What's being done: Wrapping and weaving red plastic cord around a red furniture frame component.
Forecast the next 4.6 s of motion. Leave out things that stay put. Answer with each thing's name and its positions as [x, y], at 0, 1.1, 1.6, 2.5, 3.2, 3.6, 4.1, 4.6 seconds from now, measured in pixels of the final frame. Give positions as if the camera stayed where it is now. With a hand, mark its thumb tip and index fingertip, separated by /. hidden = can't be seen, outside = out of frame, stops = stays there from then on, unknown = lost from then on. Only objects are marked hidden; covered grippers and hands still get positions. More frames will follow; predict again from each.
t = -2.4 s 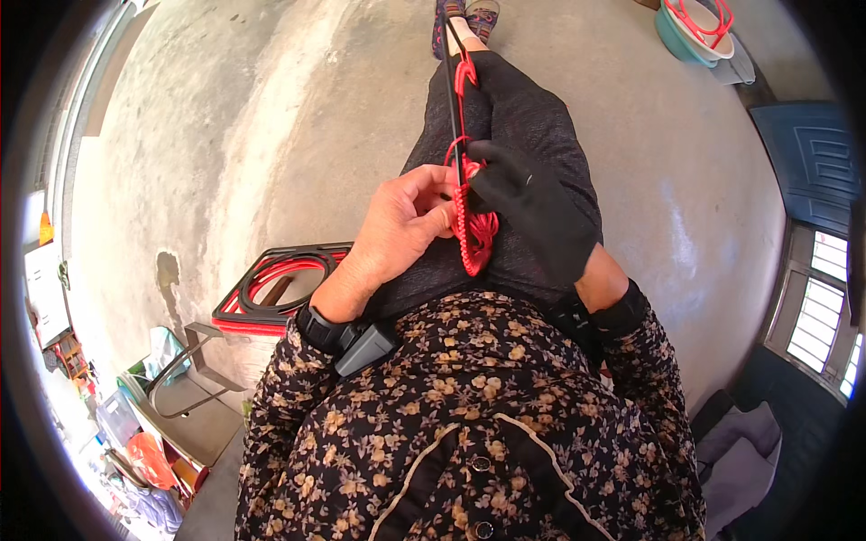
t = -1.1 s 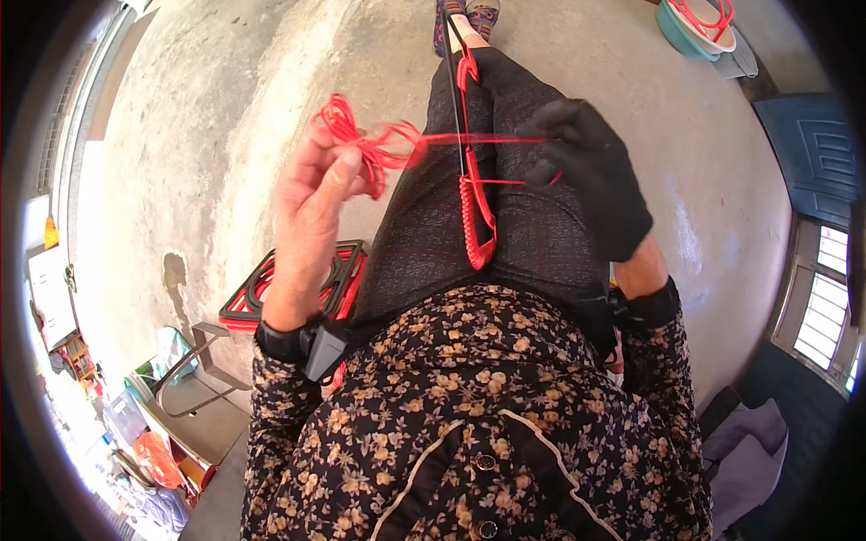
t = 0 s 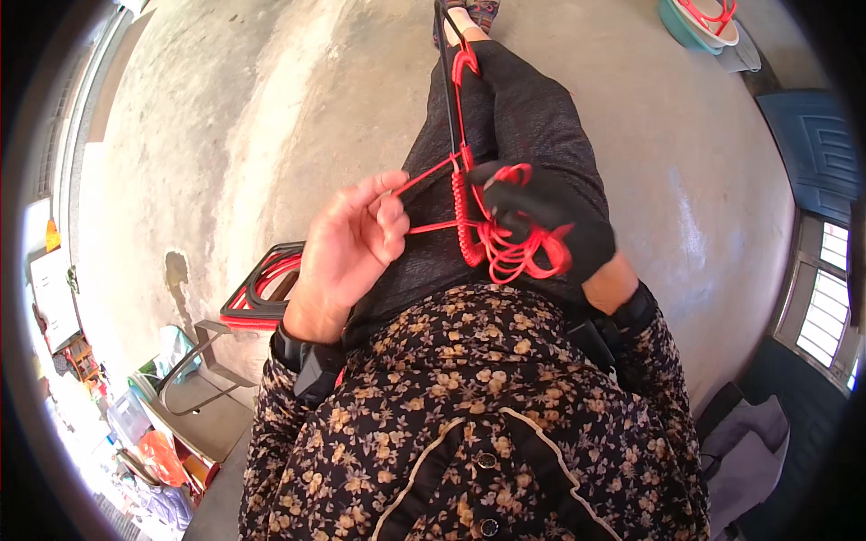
red plastic cord bundle: [522, 230] [480, 194] [225, 151] [347, 132] [543, 151] [628, 231] [532, 245] [479, 190]
left hand: [355, 174]/[398, 175] [462, 193]/[469, 179] [137, 162]/[158, 129] [361, 145]/[365, 126] [425, 173]/[433, 138] [312, 140]/[375, 131] [337, 236]/[352, 255] [455, 187]/[467, 174]
right hand: [508, 192]/[500, 183] [486, 183]/[487, 132] [445, 154]/[440, 102] [559, 128]/[548, 115] [584, 152]/[577, 136] [595, 187]/[585, 182] [511, 222]/[511, 205] [483, 174]/[483, 147]

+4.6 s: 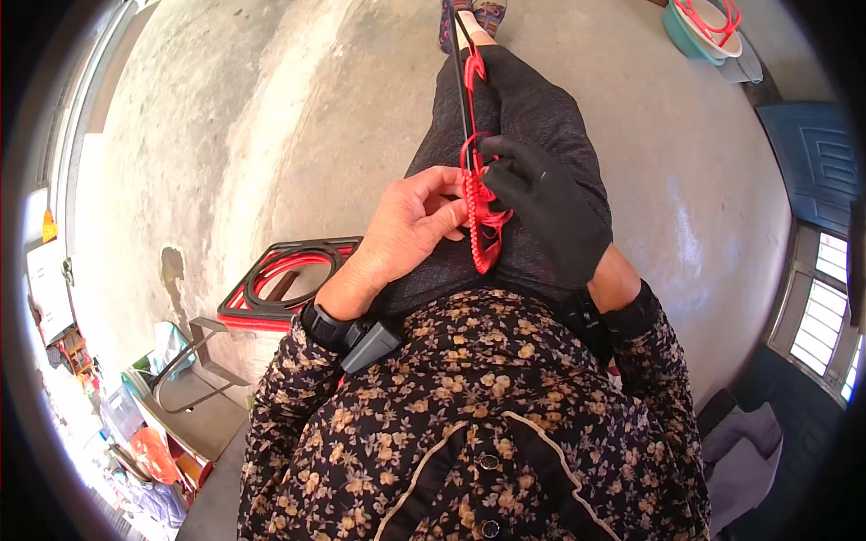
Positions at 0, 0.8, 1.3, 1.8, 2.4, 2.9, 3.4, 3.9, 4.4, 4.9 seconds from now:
red plastic cord bundle: [484, 197] [395, 186] [295, 139] [256, 141] [377, 142] [444, 178] [723, 309] [485, 251] [479, 281] [480, 284]
left hand: [461, 195]/[472, 182] [373, 192]/[379, 157] [272, 138]/[301, 128] [252, 137]/[278, 127] [380, 156]/[386, 137] [456, 218]/[453, 205] [382, 112]/[472, 136] [384, 228]/[395, 244] [394, 207]/[414, 218] [441, 196]/[457, 200]
right hand: [490, 183]/[489, 154] [541, 147]/[541, 109] [522, 146]/[521, 107] [535, 138]/[516, 139] [575, 128]/[566, 112] [488, 202]/[484, 193] [648, 175]/[629, 166] [461, 275]/[474, 248] [458, 296]/[459, 254] [458, 296]/[456, 247]

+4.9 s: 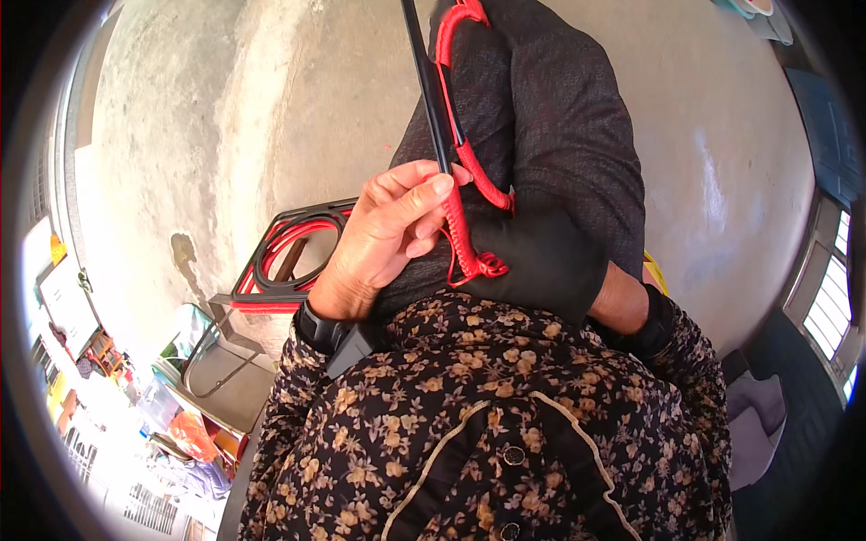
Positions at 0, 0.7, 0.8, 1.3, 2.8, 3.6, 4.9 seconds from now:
red plastic cord bundle: [490, 266] [525, 232] [522, 230] [612, 164] [223, 257] [69, 337] [451, 154]
red and black square frame with inner ring: [452, 138] [474, 138] [476, 134] [468, 132] stops
left hand: [441, 174]/[460, 174] [409, 182]/[429, 198] [416, 190]/[433, 206] [375, 201]/[413, 205] [186, 240]/[227, 233] [59, 315]/[51, 300] [459, 190]/[463, 174]
right hand: [467, 279]/[462, 227] [486, 205]/[480, 203] [485, 198]/[478, 200] [640, 104]/[610, 88] [435, 148]/[402, 84] [483, 140]/[486, 156] [488, 177]/[490, 168]

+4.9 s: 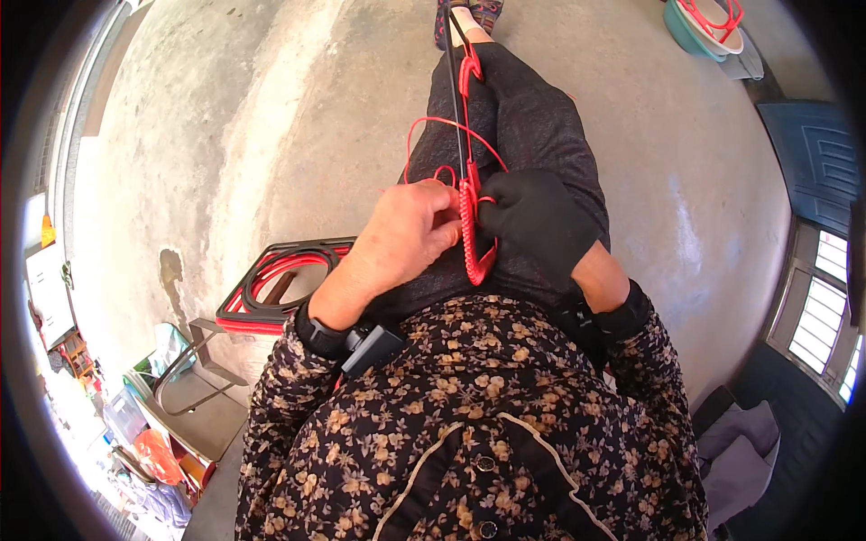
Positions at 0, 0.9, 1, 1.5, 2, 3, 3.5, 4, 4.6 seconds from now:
red plastic cord bundle: [448, 189] [504, 249] [504, 251] [557, 174] [418, 187] [436, 191] [443, 195] [646, 211] [498, 249]
left hand: [453, 223]/[458, 208] [303, 233]/[339, 226] [321, 274]/[341, 270] [343, 158]/[377, 137] [393, 171]/[405, 165] [463, 201]/[445, 171] [425, 206]/[432, 188] [418, 184]/[481, 213] [368, 267]/[372, 288]
right hand: [480, 211]/[482, 205] [505, 226]/[489, 213] [494, 234]/[476, 213] [567, 170]/[561, 162] [509, 177]/[507, 154] [603, 162]/[581, 153] [481, 198]/[478, 195] [619, 143]/[597, 131] [484, 209]/[473, 228]

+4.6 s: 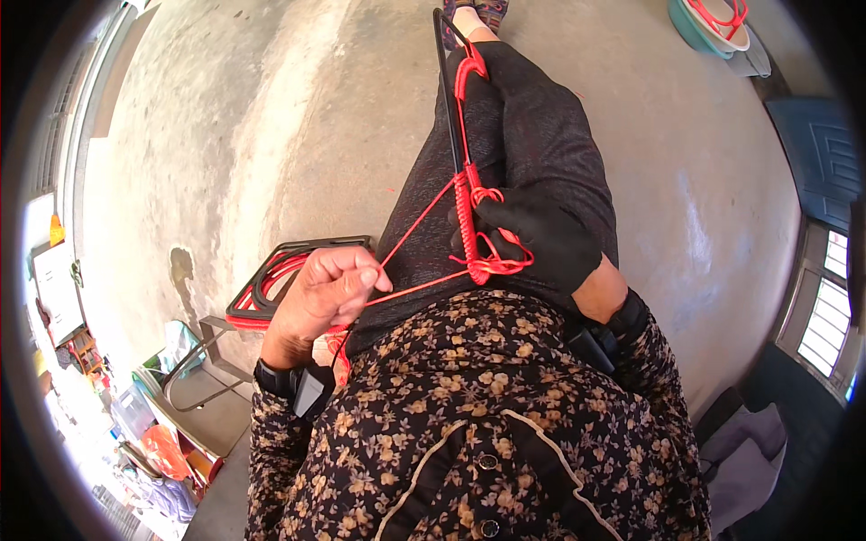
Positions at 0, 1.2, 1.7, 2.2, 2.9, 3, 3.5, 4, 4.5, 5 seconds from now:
red plastic cord bundle: [498, 246] [469, 199] [193, 156] [440, 171] [484, 196] [541, 149] [560, 218] [548, 188] [534, 186] [542, 179]
left hand: [369, 266]/[374, 286] [440, 195]/[443, 179] [161, 159]/[182, 135] [464, 202]/[447, 190] [441, 206]/[444, 192] [431, 198]/[434, 186] [352, 140]/[391, 150] [394, 226]/[402, 246] [419, 167]/[441, 152] [409, 171]/[415, 157]
right hand: [483, 207]/[473, 226] [493, 197]/[493, 143] [459, 152]/[454, 145] [525, 177]/[512, 160] [492, 209]/[497, 194] [542, 172]/[540, 157] [556, 221]/[550, 186] [560, 171]/[544, 165] [534, 174]/[530, 164] [555, 174]/[548, 161]

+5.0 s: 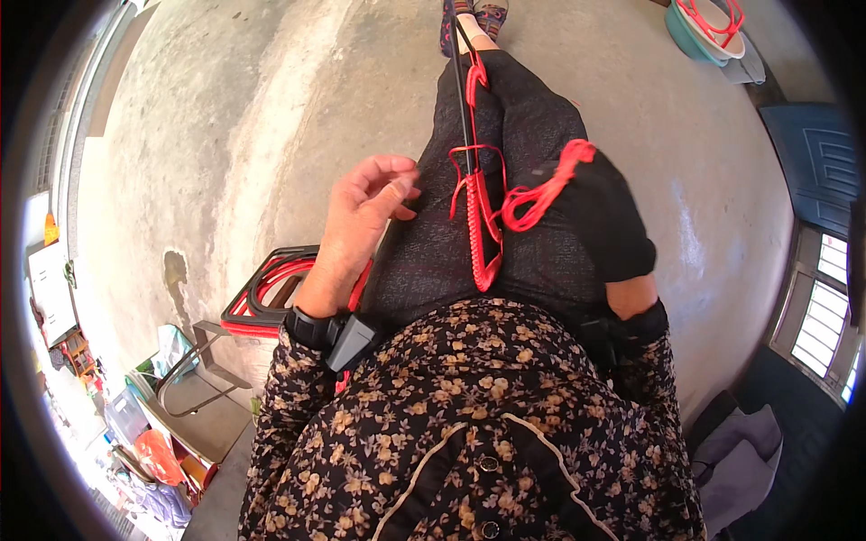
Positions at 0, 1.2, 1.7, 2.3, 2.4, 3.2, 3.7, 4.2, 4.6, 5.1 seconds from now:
red plastic cord bundle: [548, 189] [713, 305] [648, 254] [553, 243] [545, 249] [578, 237] [573, 257] [658, 242] [530, 206] [474, 253]
red and black square frame with inner ring: [474, 168] [630, 233] [520, 184] [393, 214] [386, 219] [378, 215] [380, 211] [370, 209] [375, 204] [371, 212]
left hand: [419, 176]/[424, 163] [597, 304]/[602, 256] [575, 281]/[567, 247] [506, 234]/[506, 245] [501, 243]/[502, 252] [492, 229]/[493, 238] [510, 243]/[501, 235] [485, 218]/[493, 222] [494, 244]/[494, 235] [474, 230]/[486, 220]
right hand: [562, 185]/[554, 172] [708, 301]/[713, 295] [638, 230]/[623, 220] [527, 237]/[529, 250] [523, 248]/[527, 258] [582, 203]/[570, 215] [551, 282]/[545, 259] [637, 247]/[636, 213] [497, 256]/[487, 214] [501, 250]/[495, 213]

